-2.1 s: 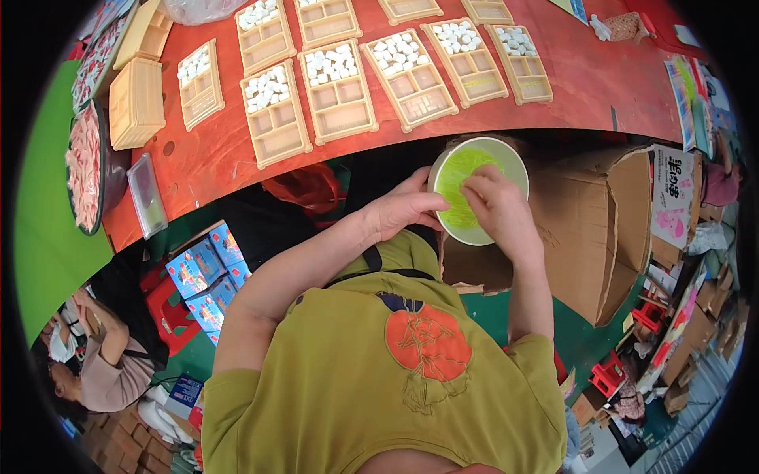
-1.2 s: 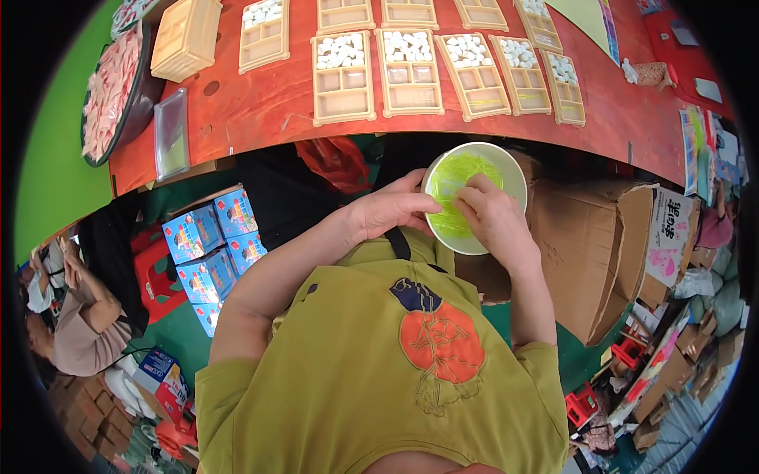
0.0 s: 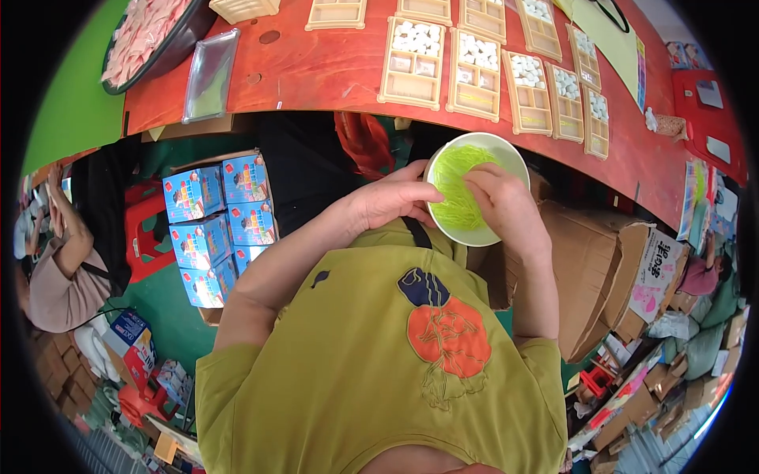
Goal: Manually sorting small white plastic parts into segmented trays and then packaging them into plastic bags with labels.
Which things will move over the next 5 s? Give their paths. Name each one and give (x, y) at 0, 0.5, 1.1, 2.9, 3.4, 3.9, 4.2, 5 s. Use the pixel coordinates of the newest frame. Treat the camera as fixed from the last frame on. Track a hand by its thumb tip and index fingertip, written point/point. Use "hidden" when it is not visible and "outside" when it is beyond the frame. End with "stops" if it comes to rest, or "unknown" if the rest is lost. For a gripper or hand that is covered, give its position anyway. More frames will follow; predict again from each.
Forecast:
white bowl of green picks: (477, 188) (467, 200) (437, 134) (368, 49) (343, 49) (378, 52) (401, 62) (421, 52)
left hand: (440, 195)/(448, 173) (446, 198)/(453, 173) (380, 142)/(387, 111) (325, 68)/(320, 61) (295, 70)/(301, 66) (338, 71)/(328, 62) (360, 77)/(352, 66) (386, 66)/(366, 56)
right hand: (474, 188)/(470, 179) (427, 100)/(427, 91) (425, 165)/(424, 152) (383, 56)/(391, 50) outside (394, 33)/(393, 25) (411, 48)/(413, 39) (483, 24)/(481, 16)

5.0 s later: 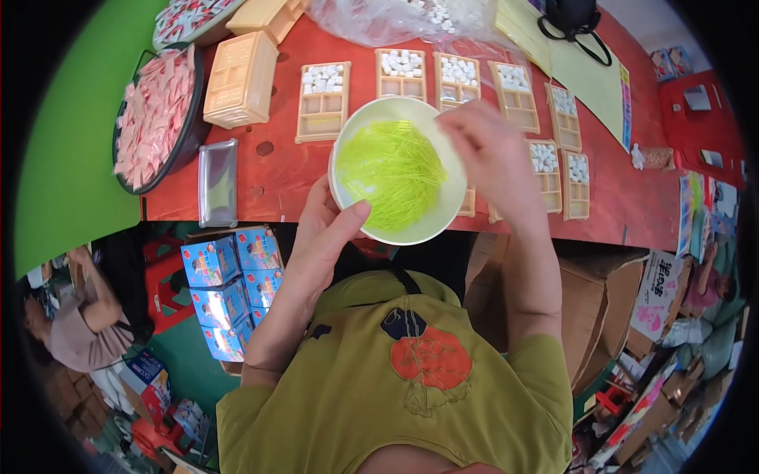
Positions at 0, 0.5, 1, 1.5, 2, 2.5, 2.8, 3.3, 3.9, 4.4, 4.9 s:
white bowl of green picks: (397, 171) (444, 178) (453, 172) (532, 197) (531, 193) (527, 189) (516, 182) (593, 198) (618, 183) (619, 190) (619, 190)
left hand: (365, 201)/(351, 171) (411, 205)/(394, 170) (416, 197)/(396, 164) (510, 216)/(487, 173) (514, 214)/(488, 171) (509, 208)/(483, 167) (494, 202)/(465, 163) (562, 259)/(555, 210) (378, 234)/(376, 224) (185, 175)/(184, 170) (149, 161)/(159, 146)
right hand: (454, 127)/(452, 118) (485, 149)/(488, 141) (533, 137)/(534, 127) (540, 198)/(544, 195) (538, 188)/(542, 183) (546, 186)/(549, 178) (578, 141)/(580, 136) (617, 205)/(612, 197) (621, 174)/(634, 171) (180, 120)/(169, 108) (162, 108)/(175, 94)

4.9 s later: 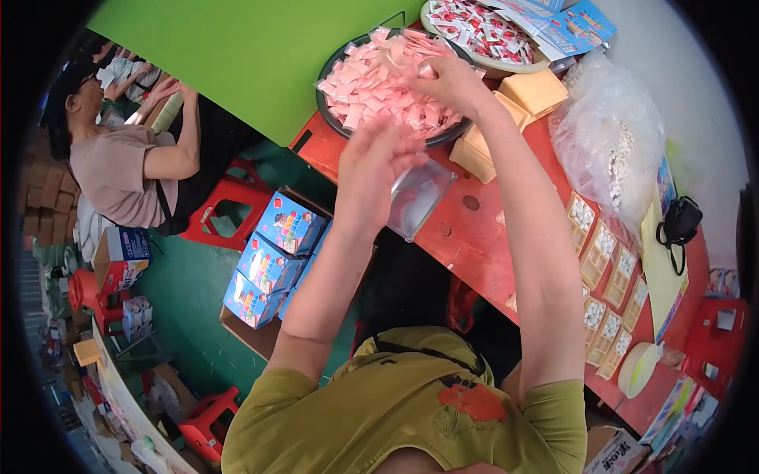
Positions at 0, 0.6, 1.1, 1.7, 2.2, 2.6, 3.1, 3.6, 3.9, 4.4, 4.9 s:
handful of pink packets: (385, 133) (423, 79) (499, 203) (510, 258) (525, 272) (527, 285) (549, 294) (564, 301) (561, 299) (566, 317) (581, 309)
small pink packet: hidden hidden (546, 199) (519, 220) stops
small pink packet: hidden hidden hidden hidden hidden hidden hidden (582, 299) (616, 292) stops
small pink packet: hidden hidden hidden hidden hidden hidden hidden hidden hidden (592, 310) (609, 314)
left hand: (397, 125)/(397, 117) (428, 60)/(445, 59) (509, 189)/(519, 191) (521, 254)/(524, 258) (542, 272)/(547, 266) (544, 283)/(546, 282) (562, 303)/(560, 293) (574, 301)/(573, 304) (575, 298)/(576, 292) (581, 308)/(578, 310) (584, 308)/(588, 305)
right hand: (408, 83)/(423, 83) (441, 82)/(435, 72) (549, 201)/(547, 190) (526, 252)/(523, 247) (559, 262)/(561, 254) (596, 276)/(599, 273) (565, 295)/(567, 288) (582, 306)/(583, 301) (618, 298)/(620, 292) (597, 313)/(601, 309) (616, 322)/(622, 315)

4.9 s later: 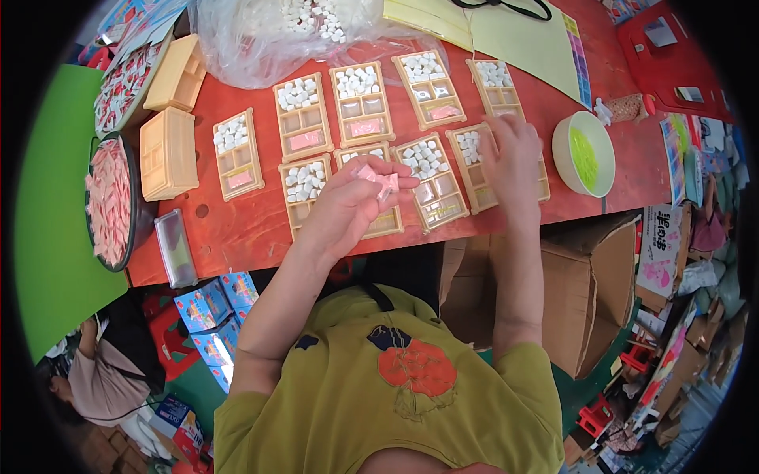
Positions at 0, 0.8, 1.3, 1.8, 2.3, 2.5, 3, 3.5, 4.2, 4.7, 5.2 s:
handful of pink packets: (378, 181) (436, 201) (467, 212) (463, 219) hidden hidden hidden hidden hidden hidden hidden
small pink packet: (447, 142) (506, 115) stops
small pink packet: hidden hidden (518, 193) (535, 190) stops
small pink packet: hidden hidden hidden hidden (488, 205) (485, 189) hidden hidden (487, 195) stops
handful of pink packets: hidden hidden hidden hidden hidden hidden hidden (98, 205) (252, 212) (368, 210) (381, 245)
left hand: (380, 177)/(389, 167) (458, 183)/(470, 177) (465, 190)/(480, 183) (459, 211)/(467, 189) (482, 214)/(481, 186) (406, 222)/(411, 191) (109, 219)/(104, 212) (100, 207)/(101, 208) (235, 209)/(247, 196) (358, 200)/(365, 185) (373, 228)/(381, 210)
right hand: (482, 136)/(483, 122) (456, 213)/(461, 201) (517, 204)/(522, 192) (470, 244)/(473, 224) (496, 211)/(499, 200) (499, 192)/(498, 183) (492, 186)/(488, 172) (418, 181)/(408, 167) (281, 194)/(276, 177) (458, 187)/(458, 185) (414, 215)/(417, 204)

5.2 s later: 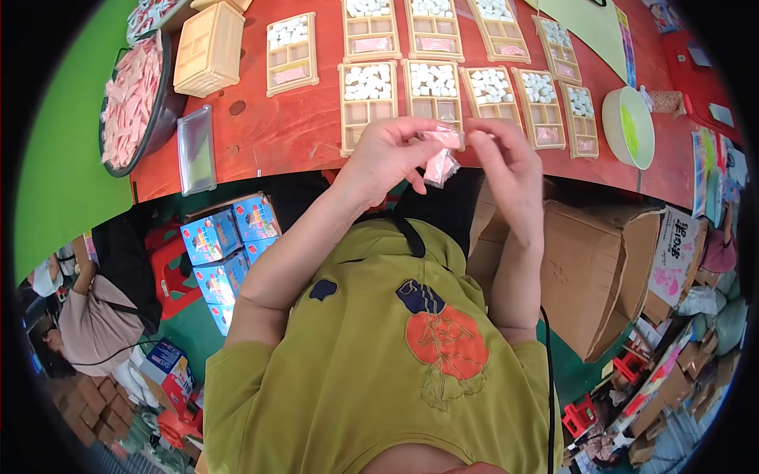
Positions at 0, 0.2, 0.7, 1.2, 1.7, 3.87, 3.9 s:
handful of pink packets: (440, 160) (430, 165) (390, 146) (352, 127) (317, 128) hidden hidden
left hand: (436, 138)/(443, 126) (430, 141)/(434, 127) (383, 132)/(381, 120) (347, 125)/(342, 123) (305, 128)/(301, 128) outside outside
right hand: (480, 133)/(482, 125) (456, 131)/(452, 130) (446, 130)/(452, 126) (381, 140)/(386, 141) (392, 123)/(392, 114) (483, 39)/(476, 37) (488, 41)/(482, 39)

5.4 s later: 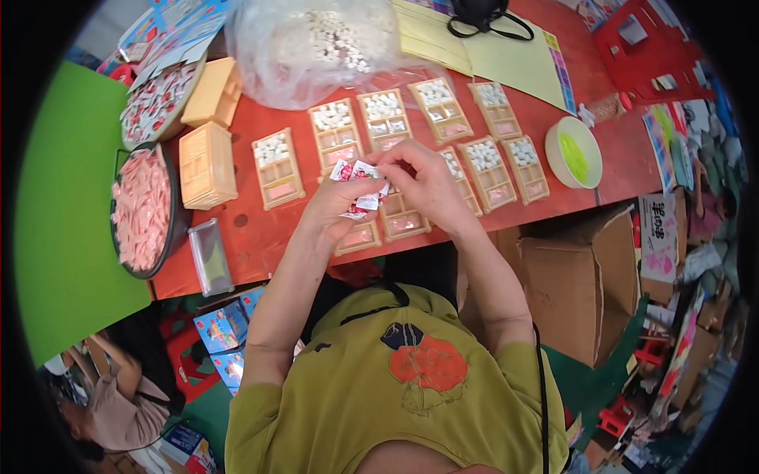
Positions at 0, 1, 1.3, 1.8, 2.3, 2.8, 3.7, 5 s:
handful of red-and-white sachets: (359, 186) (433, 198) (426, 204) (408, 208) (399, 202) (379, 204) (340, 199) (287, 220)
red-and-white strawberry sachet: hidden (431, 177) (457, 154) (457, 127) stops
red-and-white strawberry sachet: hidden hidden hidden hidden hidden (374, 181) (402, 141) (402, 141)
left hand: (384, 179)/(384, 163) (452, 204)/(456, 184) (445, 204)/(449, 188) (423, 205)/(427, 189) (415, 198)/(415, 181) (398, 198)/(397, 174) (354, 185)/(346, 158) (285, 203)/(278, 187)
right hand: (385, 166)/(388, 164) (447, 161)/(442, 153) (464, 143)/(462, 140) (471, 124)/(470, 120) (486, 138)/(480, 129) (378, 164)/(377, 160) (353, 168)/(354, 166) (310, 184)/(315, 185)

